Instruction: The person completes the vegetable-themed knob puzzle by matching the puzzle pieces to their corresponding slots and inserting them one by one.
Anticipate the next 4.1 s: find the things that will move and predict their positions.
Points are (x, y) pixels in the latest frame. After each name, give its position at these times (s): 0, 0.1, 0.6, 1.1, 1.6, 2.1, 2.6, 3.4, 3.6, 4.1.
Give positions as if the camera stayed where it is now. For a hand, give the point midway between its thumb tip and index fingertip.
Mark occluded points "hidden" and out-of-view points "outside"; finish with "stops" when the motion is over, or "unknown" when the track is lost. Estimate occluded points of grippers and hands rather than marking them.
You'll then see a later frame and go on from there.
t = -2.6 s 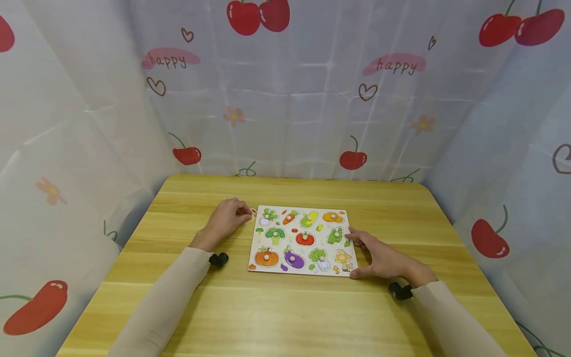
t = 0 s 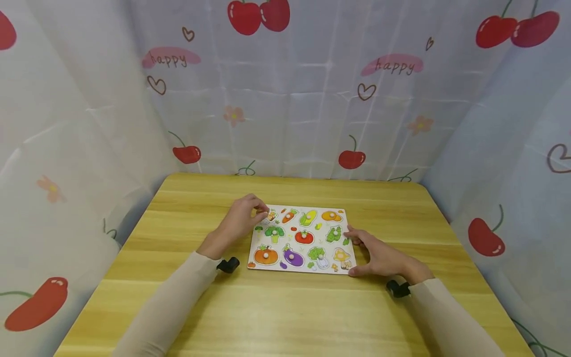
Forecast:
small mushroom-shaped knob puzzle piece: (270, 215) (276, 217) (306, 234) (331, 248) (342, 260) stops
left hand: (270, 215) (276, 216) (306, 229) (331, 245) (343, 255) stops

